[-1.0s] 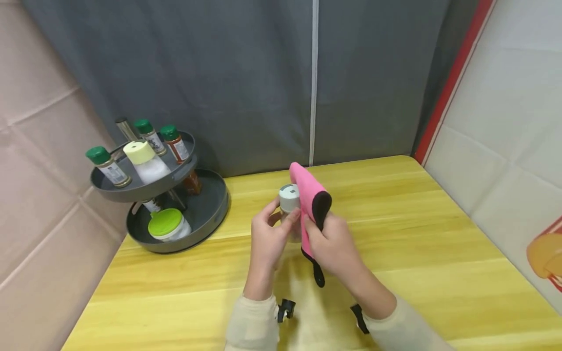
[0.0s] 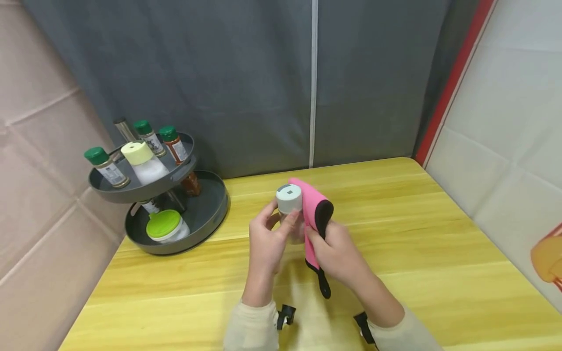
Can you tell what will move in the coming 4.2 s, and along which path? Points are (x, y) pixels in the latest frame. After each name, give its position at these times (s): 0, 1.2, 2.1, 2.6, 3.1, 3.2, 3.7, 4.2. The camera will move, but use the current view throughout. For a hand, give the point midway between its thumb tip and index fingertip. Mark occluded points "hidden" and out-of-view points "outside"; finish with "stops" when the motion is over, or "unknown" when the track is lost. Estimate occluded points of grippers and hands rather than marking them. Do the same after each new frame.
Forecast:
pink cloth with black trim: (313, 219) (304, 235) (308, 219) (307, 205) (305, 234) (309, 232) (311, 209) (317, 229)
left hand: (291, 203) (277, 199) (285, 202) (289, 207) (279, 204) (282, 204) (291, 205) (290, 204)
right hand: (305, 229) (296, 238) (299, 233) (296, 211) (298, 235) (299, 231) (302, 216) (307, 225)

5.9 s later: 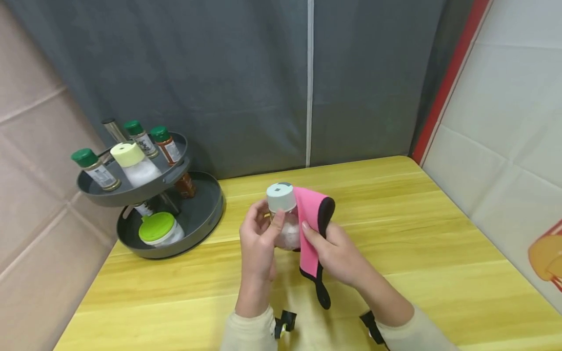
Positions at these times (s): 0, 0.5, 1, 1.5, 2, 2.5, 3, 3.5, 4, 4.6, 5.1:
glass salt shaker with pale blue cap: (284, 215) (295, 214) (285, 210) (295, 213) (283, 208) (295, 211) (281, 208) (292, 212) (285, 210) stops
pink cloth with black trim: (311, 226) (320, 208) (307, 214) (318, 206) (307, 224) (318, 196) (304, 223) (313, 198) (310, 232) (303, 216) (313, 238)
left hand: (280, 205) (296, 207) (287, 203) (296, 204) (281, 200) (296, 202) (280, 200) (296, 206) (285, 204) stops
right hand: (299, 222) (311, 201) (292, 218) (308, 201) (296, 223) (306, 195) (292, 232) (302, 199) (301, 234) (294, 232) (306, 230)

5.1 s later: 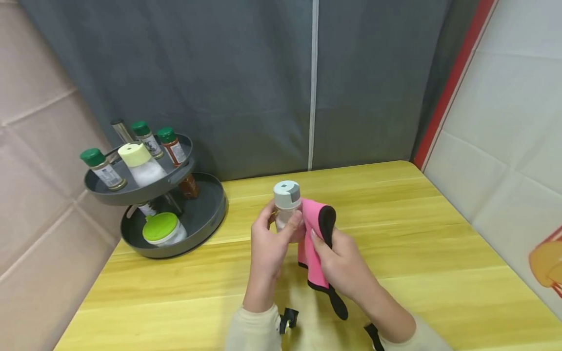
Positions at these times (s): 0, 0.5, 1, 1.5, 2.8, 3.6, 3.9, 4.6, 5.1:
glass salt shaker with pale blue cap: (289, 211) (285, 205) (281, 205) (298, 210) (281, 207) (288, 207) (288, 207) (283, 211) (299, 218)
pink cloth with black trim: (314, 239) (305, 200) (307, 225) (318, 198) (302, 221) (307, 209) (306, 214) (303, 225) (317, 205)
left hand: (290, 204) (296, 206) (282, 198) (300, 207) (283, 204) (292, 206) (288, 204) (284, 209) (298, 216)
right hand: (308, 232) (302, 212) (301, 237) (313, 199) (299, 234) (308, 219) unknown

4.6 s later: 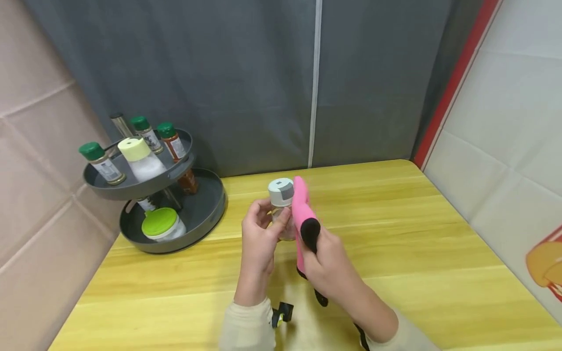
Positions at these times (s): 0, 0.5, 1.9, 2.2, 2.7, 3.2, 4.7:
glass salt shaker with pale blue cap: (283, 209) (299, 215) (289, 209) (288, 210) (299, 215) (296, 212) (288, 209)
pink cloth with black trim: (303, 222) (317, 202) (310, 212) (313, 239) (323, 205) (325, 232) (310, 216)
left hand: (284, 206) (298, 213) (293, 202) (288, 202) (298, 205) (294, 205) (290, 201)
right hand: (298, 230) (307, 203) (300, 224) (307, 228) (317, 203) (316, 222) (301, 229)

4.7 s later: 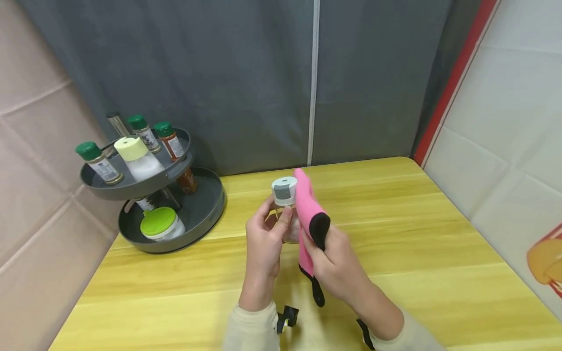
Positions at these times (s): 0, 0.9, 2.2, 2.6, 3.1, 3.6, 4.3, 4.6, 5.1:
glass salt shaker with pale blue cap: (286, 208) (281, 203) (288, 201) (291, 196) (291, 198) (287, 199) (289, 193) (287, 193) (293, 193)
pink cloth with black trim: (308, 215) (305, 208) (329, 218) (322, 232) (323, 220) (324, 231) (320, 225) (319, 230) (321, 223)
left hand: (289, 200) (285, 195) (284, 194) (288, 189) (287, 191) (283, 191) (286, 184) (283, 185) (292, 187)
right hand: (300, 228) (301, 222) (338, 202) (327, 215) (325, 213) (331, 220) (322, 217) (329, 217) (324, 212)

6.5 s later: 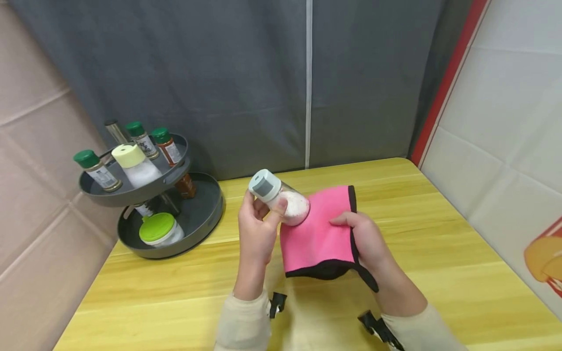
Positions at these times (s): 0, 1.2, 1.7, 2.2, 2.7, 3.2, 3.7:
glass salt shaker with pale blue cap: (280, 197) (214, 182) (196, 193) stops
pink cloth with black trim: (318, 230) (331, 230) (328, 233) (325, 236) (326, 232) (326, 231) hidden
left hand: (277, 191) (209, 175) (185, 185) (186, 188) (204, 172) (254, 202) (243, 227)
right hand: (328, 219) (342, 219) (339, 223) (336, 226) stops

